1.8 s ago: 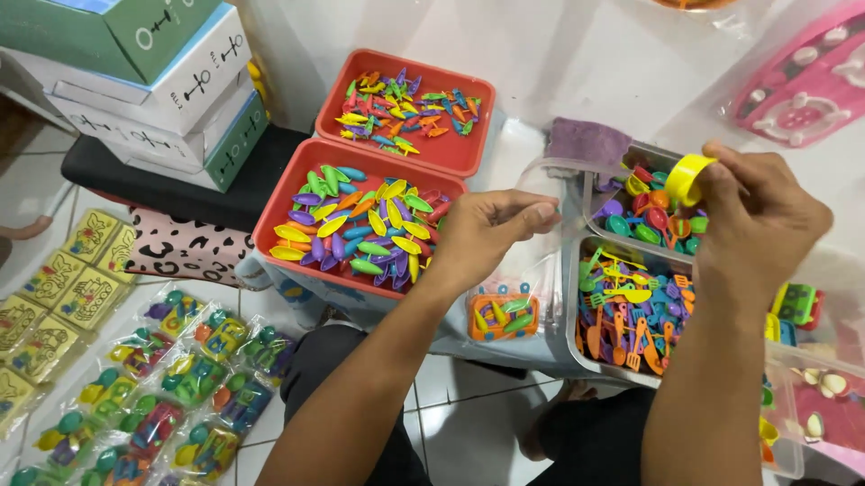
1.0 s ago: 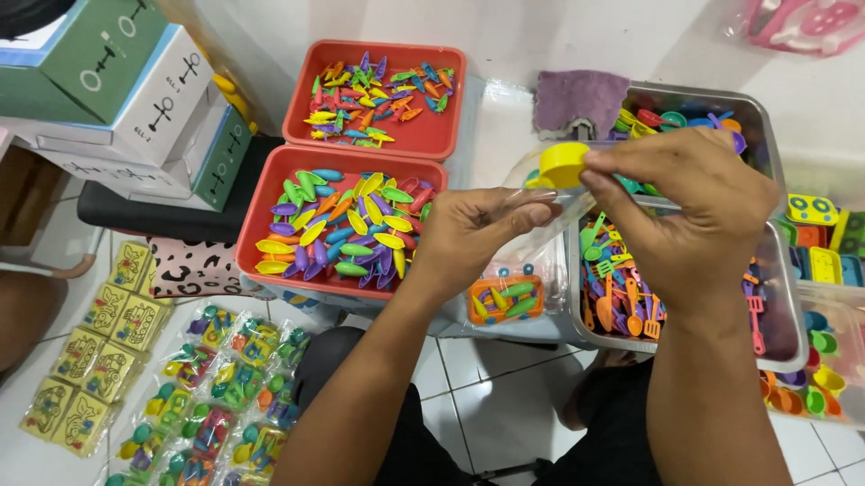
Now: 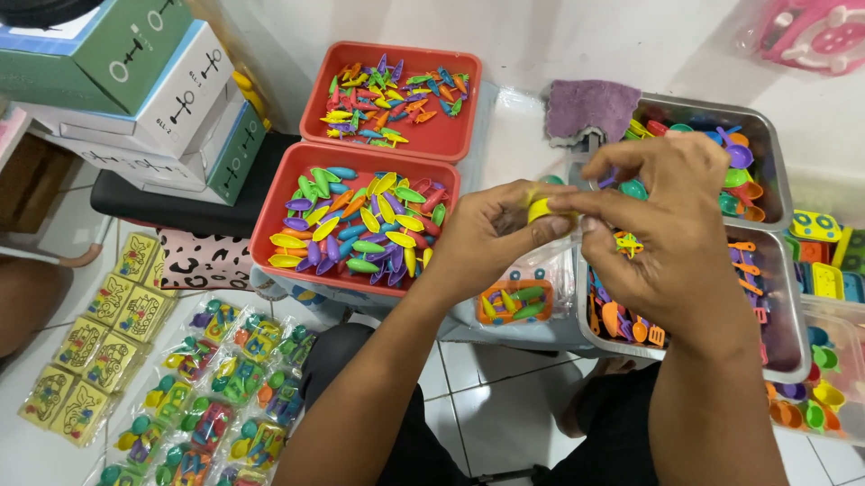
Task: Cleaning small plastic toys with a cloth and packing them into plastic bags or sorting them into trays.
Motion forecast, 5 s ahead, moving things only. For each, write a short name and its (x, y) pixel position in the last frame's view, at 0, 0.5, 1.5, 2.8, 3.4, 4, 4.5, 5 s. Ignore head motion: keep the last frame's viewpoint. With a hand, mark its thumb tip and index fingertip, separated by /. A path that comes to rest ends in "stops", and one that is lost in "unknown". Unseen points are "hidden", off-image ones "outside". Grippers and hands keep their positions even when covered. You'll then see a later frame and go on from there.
clear plastic bag with toys: (524, 267) (526, 251) (576, 193) (595, 204) (568, 216) (585, 210) (578, 194) (539, 181)
yellow toy pot: (541, 209) (523, 221) (575, 174) (594, 203) (551, 211) (562, 215) (546, 209) (503, 183)
left hand: (559, 231)/(569, 202) (535, 179)/(551, 152) (562, 252)/(577, 228) (562, 277)/(579, 237) (560, 247)/(562, 211) (565, 253)/(567, 213) (558, 250)/(556, 207) (536, 195)/(532, 157)
right hand: (589, 228)/(556, 206) (553, 230)/(547, 190) (627, 160)/(642, 144) (630, 170)/(660, 154) (586, 214)/(589, 198) (590, 202)/(595, 197) (577, 196)/(587, 187) (546, 226)/(543, 160)

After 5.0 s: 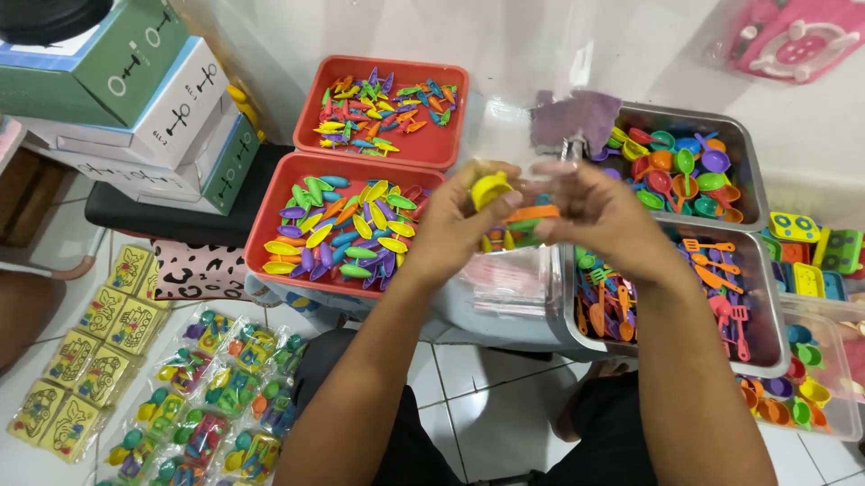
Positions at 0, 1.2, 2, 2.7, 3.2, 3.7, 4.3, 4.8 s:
clear plastic bag with toys: (524, 189) (495, 229) (501, 237) (504, 229) (506, 223) (517, 225) (526, 217) (517, 204)
yellow toy pot: (491, 192) (474, 259) (475, 258) (479, 266) (484, 266) (507, 236) (511, 223) (497, 210)
teal toy pan: hidden hidden (570, 152) (540, 181) (514, 254) (540, 232) (542, 221) (529, 215)
left hand: (521, 202)/(517, 168) (469, 156)/(504, 148) (514, 193)/(531, 176) (499, 179)/(526, 161) (501, 169)/(529, 153) (525, 216)/(528, 157) (516, 205)/(527, 183) (498, 176)/(503, 164)
right hand: (532, 231)/(528, 171) (539, 201)/(533, 190) (606, 160)/(637, 143) (554, 197)/(638, 73) (533, 234)/(524, 204) (554, 221)/(549, 209) (569, 186)/(567, 173) (575, 179)/(574, 172)

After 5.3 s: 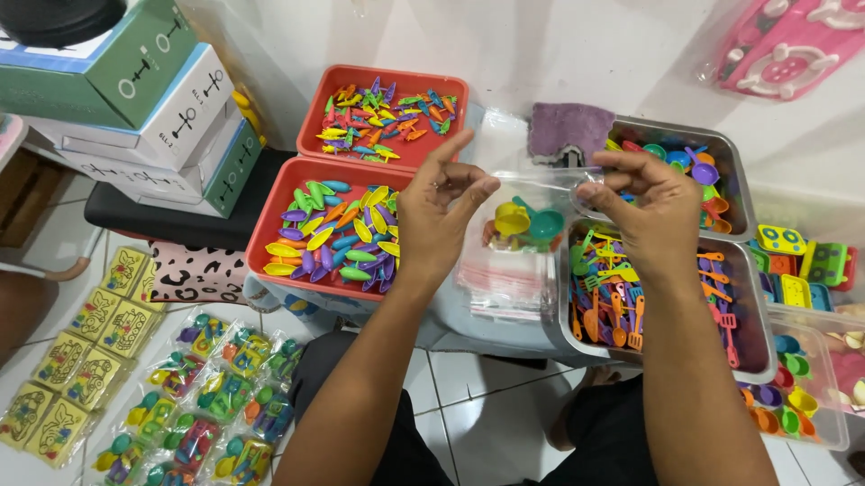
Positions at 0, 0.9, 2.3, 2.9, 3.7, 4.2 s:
clear plastic bag with toys: (530, 213) (583, 237) (547, 188) (521, 209) stops
yellow toy pot: (511, 219) (555, 238) (526, 184) (506, 200) (511, 214) (511, 216)
teal toy pan: (545, 224) (598, 241) (568, 182) (542, 196) hidden hidden
left hand: (496, 183)/(469, 134) (552, 260)/(541, 232) (539, 223)/(527, 182) (407, 188)/(535, 168) (478, 201)/(534, 170) (483, 203)/(546, 194)
right hand: (580, 187)/(598, 161) (636, 175)/(645, 179) (627, 170)/(581, 189) (552, 231)/(573, 174) (502, 230)/(491, 178) (513, 236)/(489, 180)

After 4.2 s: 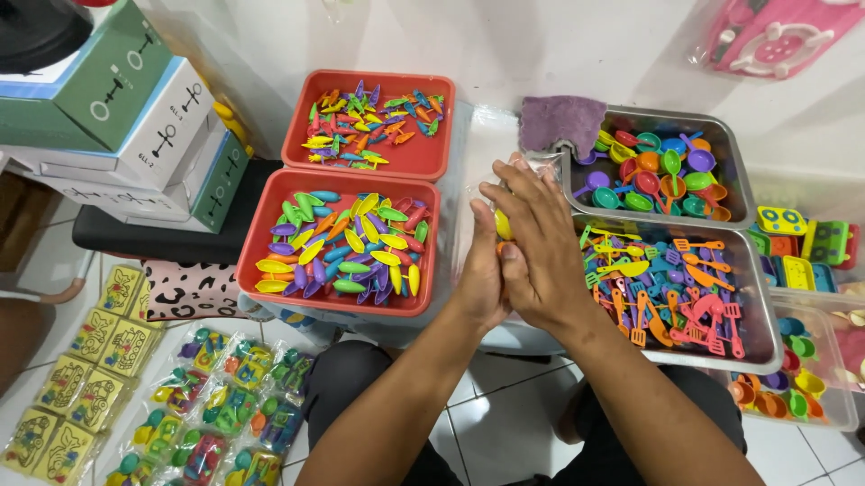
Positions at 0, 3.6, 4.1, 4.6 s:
clear plastic bag with toys: (511, 209) (212, 366) (201, 360) (160, 405)
yellow toy pot: (503, 223) (192, 368) (188, 364) (146, 407)
teal toy pan: hidden (202, 355) (197, 353) (158, 395)
left hand: (474, 210)/(539, 197) (210, 365)/(211, 371) (209, 360)/(196, 372) (218, 472)/(208, 461)

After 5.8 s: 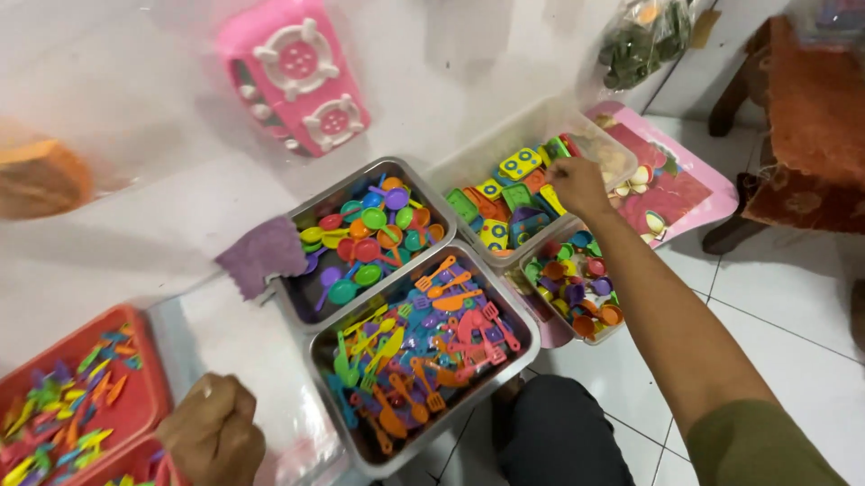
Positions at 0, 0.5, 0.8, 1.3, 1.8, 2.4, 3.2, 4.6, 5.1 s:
orange toy stove with blue burners: hidden hidden (518, 165) (122, 434) (105, 456) (167, 405) (161, 432) outside outside
purple cleaning cloth: (262, 254) (262, 254) (262, 254) (268, 256) (295, 206) (300, 384) (325, 359) (310, 404) (333, 385)
left hand: (228, 419)/(245, 427) (291, 380)/(312, 362) (302, 371)/(305, 350) (71, 435)/(95, 390) (2, 466)/(65, 385) (106, 439)/(171, 359) (132, 456)/(203, 382) outside/(67, 425) outside/(95, 440)
right hand: (555, 183)/(544, 183) (508, 215)/(515, 210) (519, 190)/(528, 178) (214, 351)/(198, 324) (242, 265)/(261, 260) outside/(162, 473) (230, 458)/(198, 424) outside/(176, 472) (219, 480)/(187, 454)

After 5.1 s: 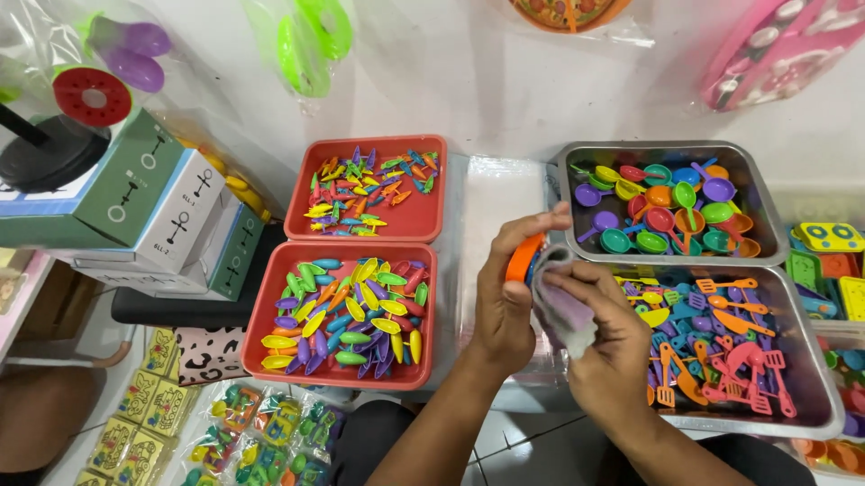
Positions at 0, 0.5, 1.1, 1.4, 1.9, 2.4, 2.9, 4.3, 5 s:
orange toy stove with blue burners: (524, 261) (537, 253) (533, 266) (532, 272) (496, 249) (491, 236) (528, 266) (510, 242) (502, 253)
purple cleaning cloth: (562, 301) (571, 263) (555, 276) (578, 271) (516, 299) (515, 291) (566, 255) (528, 302) (563, 282)
left hand: (513, 289)/(551, 221) (523, 263)/(556, 212) (534, 248)/(551, 308) (563, 269)/(556, 294) (464, 218)/(507, 195) (427, 240)/(498, 198) (537, 254)/(566, 239) (473, 234)/(514, 201) (442, 229)/(488, 191)
right hand: (552, 317)/(538, 280) (569, 304)/(561, 247) (576, 299)/(551, 261) (586, 285)/(566, 267) (541, 315)/(510, 278) (524, 331)/(505, 291) (580, 289)/(553, 268) (543, 312)/(514, 284) (580, 304)/(561, 268)

